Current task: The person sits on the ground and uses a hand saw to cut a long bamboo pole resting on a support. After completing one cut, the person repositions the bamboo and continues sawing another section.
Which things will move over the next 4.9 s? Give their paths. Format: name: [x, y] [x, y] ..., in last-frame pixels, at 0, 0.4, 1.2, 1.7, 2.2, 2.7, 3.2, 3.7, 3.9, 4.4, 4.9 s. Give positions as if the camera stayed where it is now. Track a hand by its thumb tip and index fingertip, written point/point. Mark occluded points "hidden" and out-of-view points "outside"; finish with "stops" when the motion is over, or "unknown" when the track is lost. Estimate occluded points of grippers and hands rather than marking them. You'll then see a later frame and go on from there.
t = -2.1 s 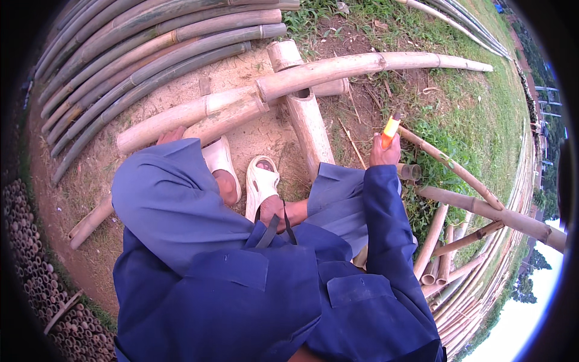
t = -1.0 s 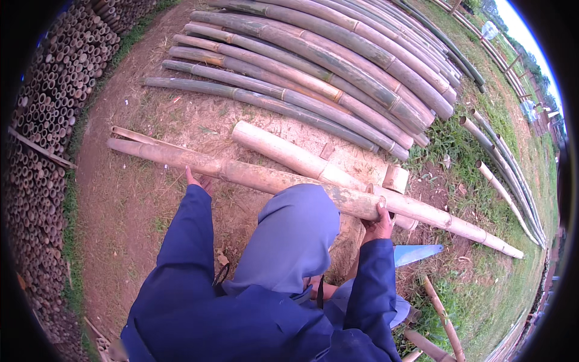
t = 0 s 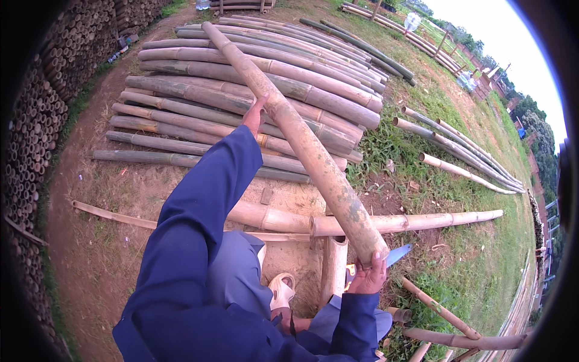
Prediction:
shorter mottled bamboo section: [294, 131] [300, 50] hidden hidden hidden hidden hidden hidden hidden hidden hidden
long pale bamboo pole: [412, 223] [412, 223] [412, 223] [419, 224] [437, 222] [382, 205] [318, 224] [337, 224] [342, 222] [344, 221] [302, 221]
left hand: [267, 95]/[258, 98] [257, 182]/[258, 154] [274, 276]/[283, 250] [355, 227]/[356, 209] [354, 235]/[357, 214] [223, 207]/[234, 179] [136, 223]/[139, 205] [217, 224]/[220, 199] [251, 230]/[259, 204] [253, 226]/[262, 203] [204, 215]/[211, 199]
right hand: [378, 251]/[379, 244] [381, 135]/[385, 122] [353, 315]/[365, 308] [361, 317]/[374, 310] [363, 316]/[373, 310] [365, 314]/[376, 308] [367, 315]/[378, 308] [365, 315]/[376, 309] [365, 317]/[376, 311] [365, 317]/[376, 312] [370, 314]/[383, 307]

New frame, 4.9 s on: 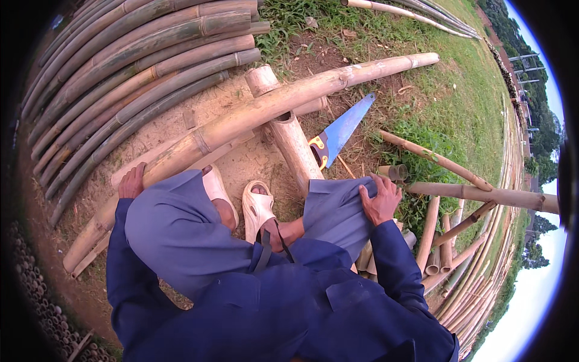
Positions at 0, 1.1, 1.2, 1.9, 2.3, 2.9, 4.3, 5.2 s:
long pale bamboo pole: [237, 121] [187, 151] [187, 151] [190, 145] [190, 145] [190, 145] [224, 138] [232, 133]
thin split bamboo strip: [204, 161] [156, 213] [155, 214] [140, 191] [141, 170] [143, 156] [162, 157] [169, 152]
left hand: [148, 183]/[142, 164] [132, 206]/[111, 193] [132, 207]/[110, 194] [112, 200]/[115, 203] [128, 170]/[129, 171] [125, 166]/[134, 164] [212, 151]/[203, 131] [199, 159]/[192, 133]
right hand: [362, 186]/[373, 173] [240, 162]/[235, 156] [239, 162]/[235, 156] [273, 125]/[262, 116] [308, 103]/[294, 86] [299, 89]/[286, 74] [287, 116]/[272, 91] [278, 120]/[261, 96]

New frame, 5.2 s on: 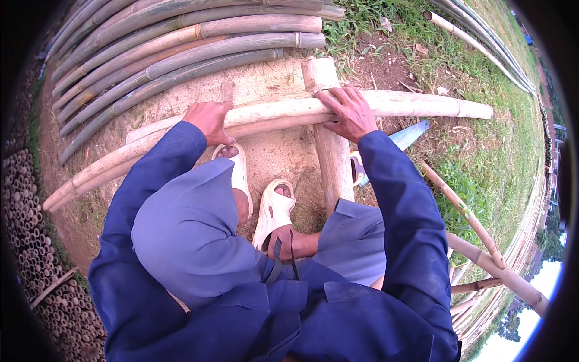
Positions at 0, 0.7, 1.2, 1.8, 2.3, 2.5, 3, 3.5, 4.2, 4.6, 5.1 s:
hand saw with orange handle: [399, 141] [399, 141] [399, 141] [399, 141] [399, 141] [399, 141] [384, 152] [386, 150] [450, 214] [365, 197] [305, 197]
long pale bamboo pole: [271, 121] [230, 133] [207, 139] [205, 137] [230, 133] [262, 122] [274, 115] [280, 113] [273, 112] [262, 113] [260, 117]
thin split bamboo strip: [194, 125] [162, 146] [139, 153] [133, 153] [169, 138] [177, 132] [183, 123] [184, 126] [178, 121] [170, 124] [172, 124]
left hand: [227, 141]/[226, 109] [166, 163]/[167, 132] [180, 148]/[167, 133] [177, 144]/[165, 132] [188, 137]/[181, 124] [186, 136]/[179, 123] [181, 133]/[174, 122] [181, 137]/[181, 122] [188, 136]/[183, 107] [190, 135]/[182, 112] [189, 138]/[182, 116]
right hand: [326, 122]/[315, 91] [242, 136]/[221, 114] [238, 127]/[222, 111] [233, 127]/[221, 110] [241, 123]/[232, 104] [343, 148]/[352, 140] [349, 167]/[352, 166] [344, 170]/[347, 168] [435, 236]/[438, 231] [360, 259]/[363, 253] [310, 248]/[314, 238]

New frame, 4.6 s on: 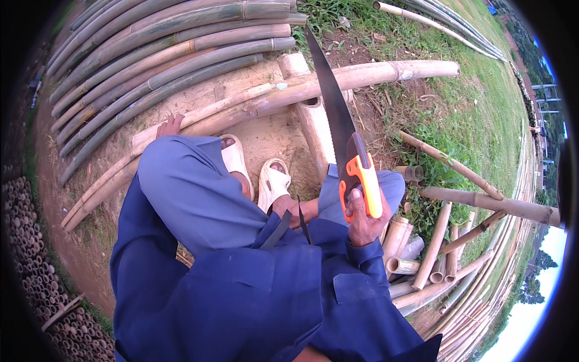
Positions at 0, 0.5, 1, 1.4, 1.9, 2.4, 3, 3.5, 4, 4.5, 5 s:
hand saw with orange handle: [344, 131] [294, 140] [289, 137] [292, 140] [282, 117] [278, 105] stops
long pale bamboo pole: [252, 108] [250, 110] [251, 110] [250, 110] [253, 109] [251, 110] [239, 105] [237, 106] [237, 106] [237, 106] [243, 104]
thin split bamboo strip: [172, 127] [173, 126] [174, 124] [176, 125] [177, 124] [176, 124] [163, 117] [166, 119] [146, 174] [148, 203] [128, 205]
left hand: [190, 135]/[182, 115] [190, 136]/[182, 118] [184, 137]/[183, 119] [186, 138]/[184, 119] [187, 139]/[184, 118] [190, 139]/[185, 119] [206, 130]/[195, 108] [193, 115]/[182, 107] [179, 173]/[169, 160] [202, 188]/[187, 170] [204, 138]/[192, 113]
right hand: [356, 191]/[358, 188] [311, 196]/[312, 186] [303, 190]/[307, 182] [305, 191]/[307, 179] [304, 182]/[305, 175] [298, 171]/[299, 165] [296, 163]/[299, 157] [300, 165]/[300, 160] [300, 165]/[302, 158] [301, 166]/[301, 159] [302, 174]/[302, 164]

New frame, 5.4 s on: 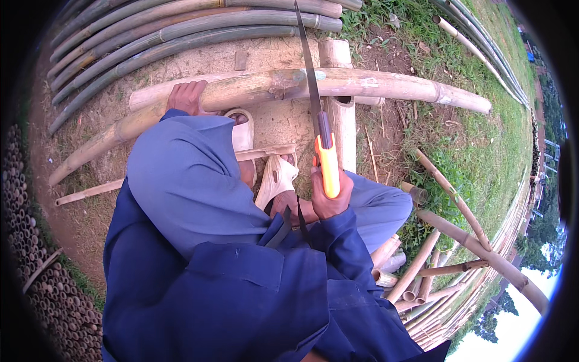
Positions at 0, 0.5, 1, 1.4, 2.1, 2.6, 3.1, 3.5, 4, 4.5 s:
hand saw with orange handle: [318, 110] [317, 109] [322, 116] [319, 109] [329, 166] [329, 158] [324, 137] [330, 172] [329, 161] [325, 127]
right hand: [316, 188]/[319, 178] [316, 181]/[319, 177] [322, 191]/[323, 183] [319, 181]/[322, 181] [329, 217]/[331, 201] [328, 217]/[331, 205] [325, 221]/[327, 212] [330, 224]/[332, 209] [327, 230]/[329, 217] [327, 204]/[329, 197]

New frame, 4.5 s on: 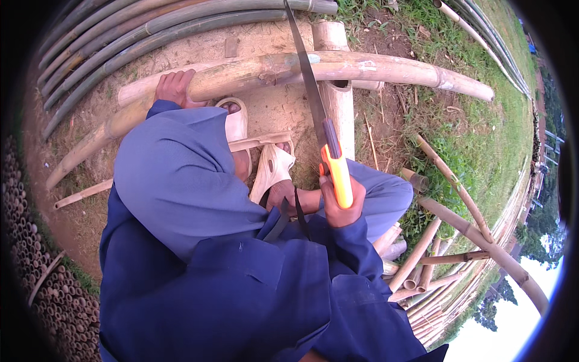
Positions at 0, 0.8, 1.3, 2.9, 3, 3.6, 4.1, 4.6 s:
hand saw with orange handle: [320, 114] [333, 174] [333, 172] [316, 110] [319, 111] [333, 164] stops
right hand: [324, 196]/[326, 188] [334, 240]/[340, 219] [335, 236]/[339, 218] [322, 187]/[324, 185] [322, 185]/[324, 184] [338, 232]/[344, 211] [335, 235]/[343, 212] [336, 228]/[339, 207]

